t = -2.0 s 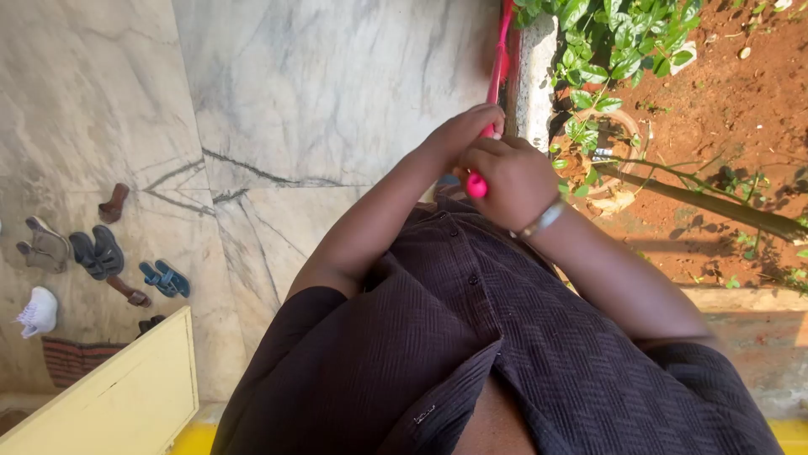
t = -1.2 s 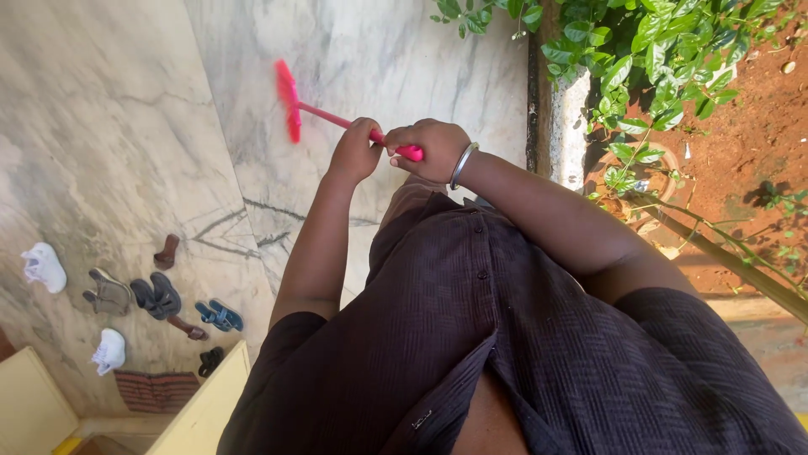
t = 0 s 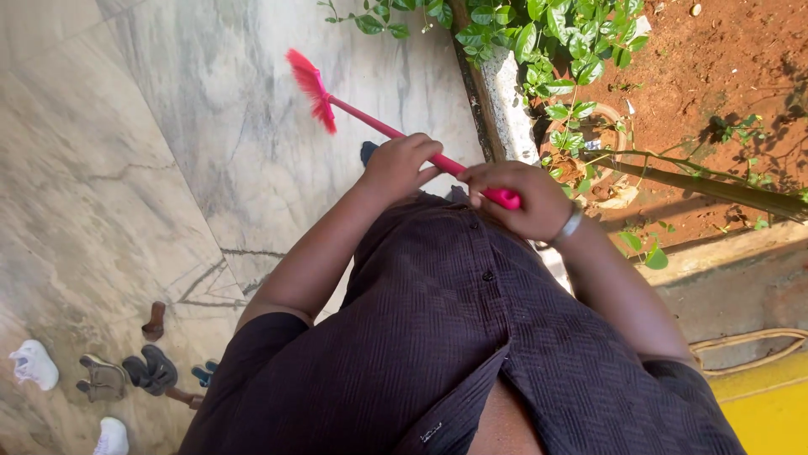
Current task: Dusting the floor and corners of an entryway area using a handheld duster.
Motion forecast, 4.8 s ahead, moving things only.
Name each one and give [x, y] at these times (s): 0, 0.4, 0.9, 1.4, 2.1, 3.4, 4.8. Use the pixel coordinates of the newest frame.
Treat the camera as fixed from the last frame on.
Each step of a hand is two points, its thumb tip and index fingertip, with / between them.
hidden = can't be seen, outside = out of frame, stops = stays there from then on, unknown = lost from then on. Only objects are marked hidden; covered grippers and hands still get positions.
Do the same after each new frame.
pink long-handled duster: [394, 134] [460, 200] [310, 294] [389, 365] outside outside [247, 276]
left hand: [439, 172]/[438, 151] [469, 223]/[472, 210] [356, 285]/[350, 278] [431, 356]/[423, 347] outside [424, 446]/[416, 437] [307, 241]/[288, 239]
right hand: [475, 206]/[473, 197] [462, 281]/[464, 261] [381, 347]/[376, 333] [423, 431]/[415, 418] outside outside [300, 273]/[298, 266]

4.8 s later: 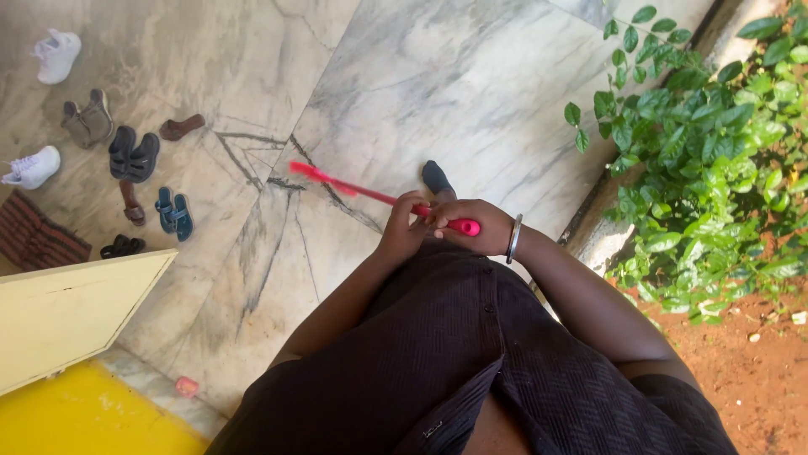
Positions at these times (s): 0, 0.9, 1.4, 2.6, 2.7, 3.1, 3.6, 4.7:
pink long-handled duster: [381, 197] outside outside outside outside outside outside outside
left hand: [431, 217]/[424, 203] [531, 19]/[532, 6] outside outside outside outside outside outside
right hand: [437, 240]/[439, 234] outside outside outside outside outside outside outside

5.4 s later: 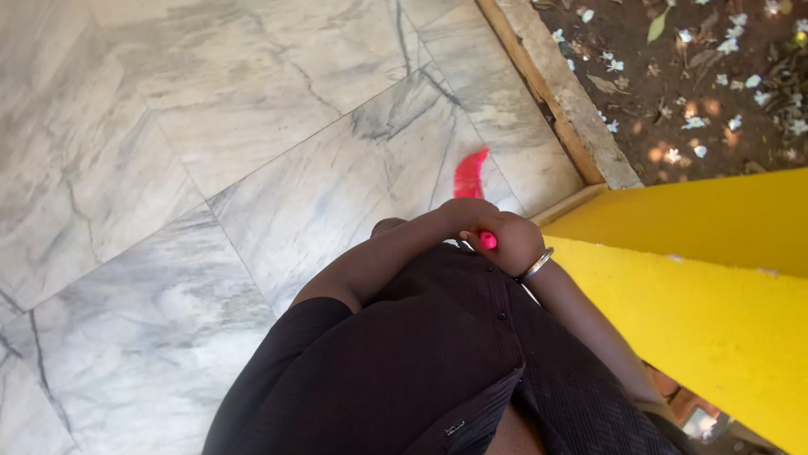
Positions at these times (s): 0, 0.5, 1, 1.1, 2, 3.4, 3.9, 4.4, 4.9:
pink long-handled duster: [476, 202] [376, 102] outside outside outside outside outside outside outside
left hand: [489, 236]/[487, 232] [423, 123]/[418, 122] [482, 24]/[480, 28] [478, 14]/[483, 13] outside outside outside outside outside
right hand: [465, 236]/[475, 232] [424, 114]/[429, 110] [435, 48]/[450, 45] [438, 7]/[455, 1] outside outside outside outside outside

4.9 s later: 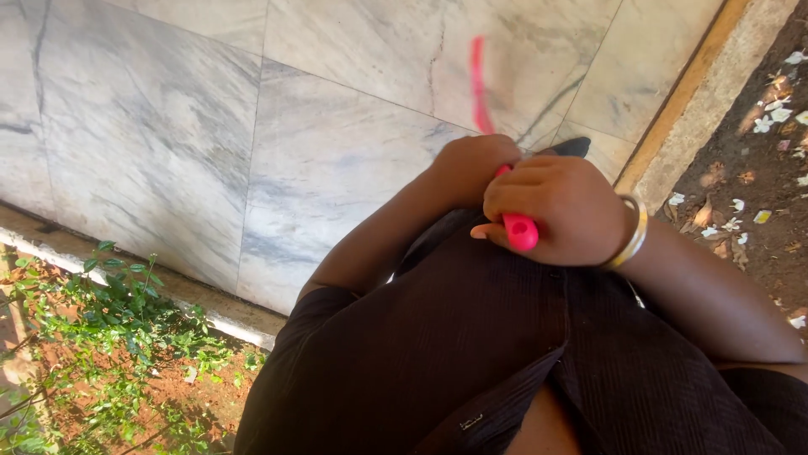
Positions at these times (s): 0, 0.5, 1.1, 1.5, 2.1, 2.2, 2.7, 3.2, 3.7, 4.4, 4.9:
pink long-handled duster: [492, 142] [377, 104] [553, 76] [535, 115] [731, 136] [797, 141] [745, 109] outside outside outside outside
left hand: [513, 177]/[511, 170] [419, 130]/[417, 121] [553, 119]/[570, 91] [541, 162]/[554, 143] [673, 175]/[683, 168] [718, 178]/[729, 171] [716, 158]/[731, 138] [773, 124]/[776, 104] outside outside outside
right hand: [481, 239]/[496, 218] [440, 157]/[427, 132] [542, 158]/[526, 137] [549, 230]/[572, 219] [646, 207]/[662, 209] [693, 214]/[709, 211] [800, 208]/outside outside outside outside outside

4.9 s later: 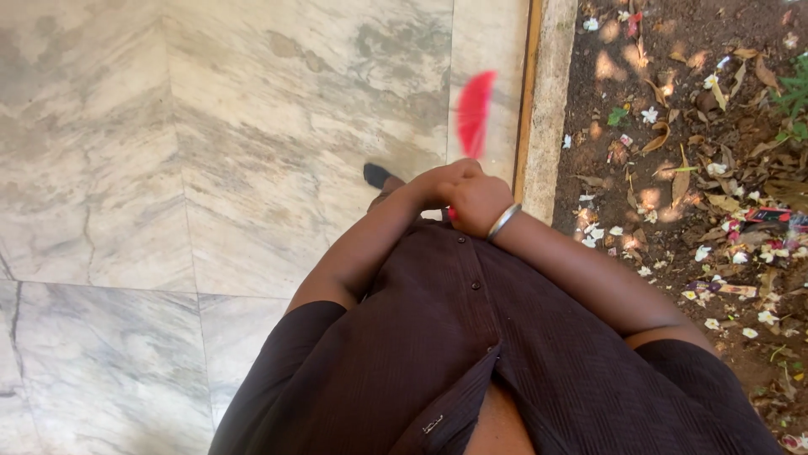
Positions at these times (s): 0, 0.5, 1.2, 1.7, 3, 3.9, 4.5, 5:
pink long-handled duster: [468, 152] [311, 21] outside [397, 51] outside outside outside outside
left hand: [476, 191]/[478, 185] [371, 84]/[368, 61] [380, 44]/[388, 37] [412, 109]/[414, 98] [287, 16]/outside outside outside outside
right hand: [452, 208]/[447, 199] [340, 77]/[350, 73] outside [351, 84]/[364, 91] [243, 8]/[244, 12] outside outside outside

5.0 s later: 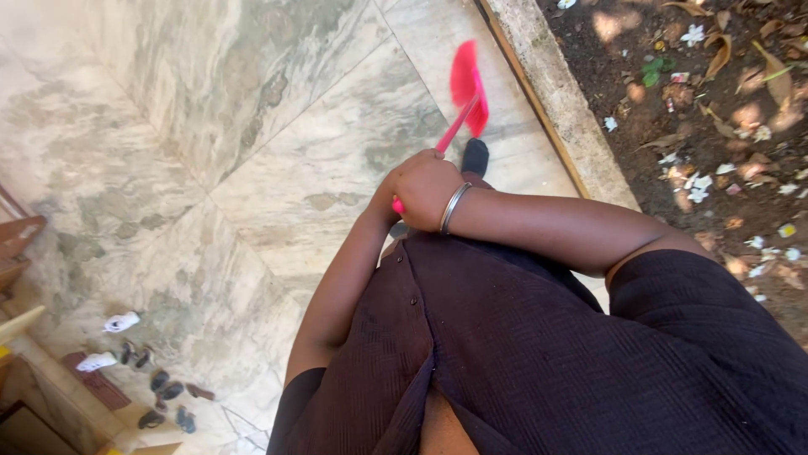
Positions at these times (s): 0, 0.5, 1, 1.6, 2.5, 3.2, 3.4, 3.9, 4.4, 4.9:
pink long-handled duster: [446, 142] [377, 200] [364, 291] [394, 429] [340, 440] [251, 409] [263, 450] [310, 430] outside outside
left hand: [434, 186]/[440, 156] [403, 231]/[401, 214] [405, 280]/[396, 263] [413, 390]/[403, 385] [366, 382]/[358, 386] [278, 362]/[280, 369] [276, 399]/[277, 412] [308, 386]/[302, 393] outside [287, 432]/[283, 420]
right hand: [401, 205]/[406, 193] [369, 292]/[388, 271] [382, 338]/[384, 324] [386, 444]/[385, 445] outside [268, 432]/[259, 429] [263, 454]/[252, 454] [294, 446]/[293, 439] outside outside

